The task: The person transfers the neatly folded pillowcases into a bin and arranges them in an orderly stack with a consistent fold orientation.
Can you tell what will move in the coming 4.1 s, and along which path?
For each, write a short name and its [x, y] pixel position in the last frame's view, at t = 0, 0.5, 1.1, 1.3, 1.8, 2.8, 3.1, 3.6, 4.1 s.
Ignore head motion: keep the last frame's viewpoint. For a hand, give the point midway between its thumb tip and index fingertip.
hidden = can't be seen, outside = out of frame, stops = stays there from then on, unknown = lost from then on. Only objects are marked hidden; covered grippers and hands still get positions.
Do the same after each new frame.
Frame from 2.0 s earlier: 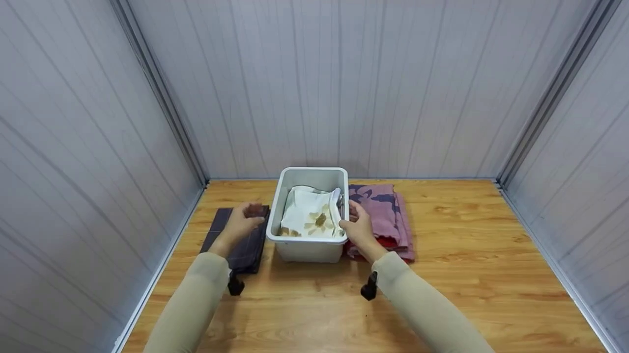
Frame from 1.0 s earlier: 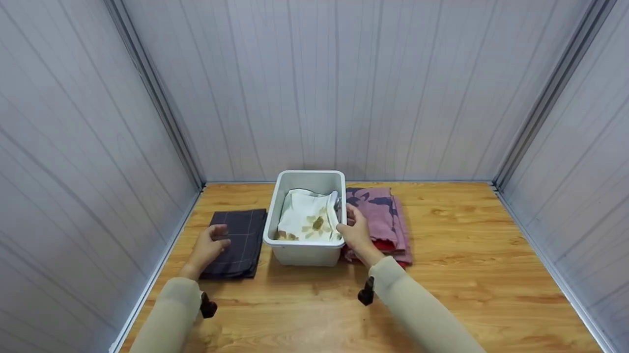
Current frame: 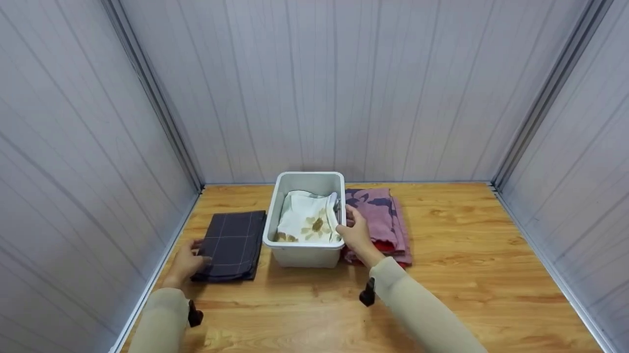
dark gray checked pillowcase: [231, 245] [231, 245] [232, 245] [233, 243] [235, 242] [240, 221] [237, 213] [240, 196] [254, 181]
left hand: [203, 247] [200, 252] [201, 253] [202, 249] [209, 235] [223, 205] [222, 194] [223, 174] [238, 157]

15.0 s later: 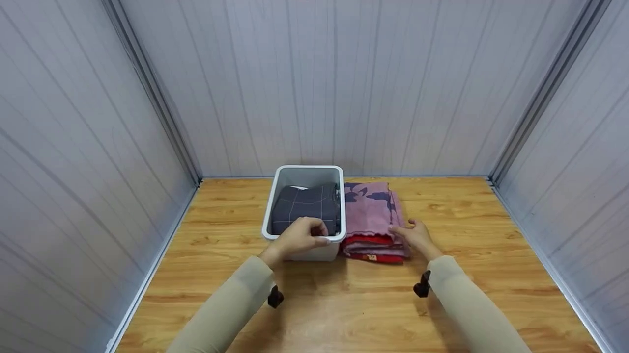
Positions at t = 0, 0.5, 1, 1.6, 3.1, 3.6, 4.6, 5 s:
stack of pink and red pillowcases: [374, 221] [374, 221] [373, 221] [372, 221] [381, 228] [386, 230] [393, 232] [396, 235]
left hand: [325, 239] [325, 239] [325, 239] [325, 239] [351, 222] [370, 222] [379, 233] [373, 238]
right hand: [398, 221] [392, 223] [386, 224] [382, 219] [400, 224] [405, 226] [414, 232] [415, 234]

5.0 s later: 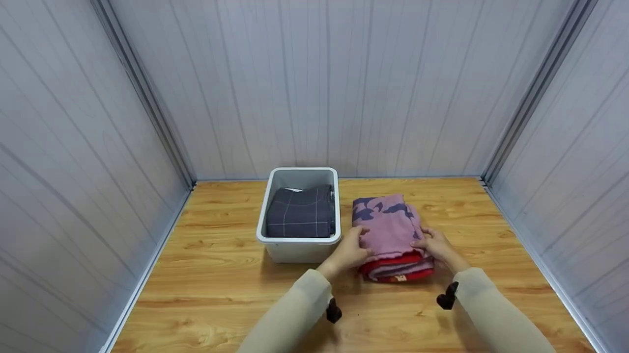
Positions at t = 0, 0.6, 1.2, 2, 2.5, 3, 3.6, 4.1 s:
stack of pink and red pillowcases: [390, 235] [393, 240] [393, 242] [394, 241] [398, 234] [401, 223] [399, 213] [389, 206]
left hand: [368, 240] [361, 241] [364, 242] [369, 240] [370, 231] [373, 220] [372, 207] [361, 198]
right hand: [410, 235] [414, 241] [409, 239] [411, 236] [415, 227] [419, 217] [418, 208] [407, 200]

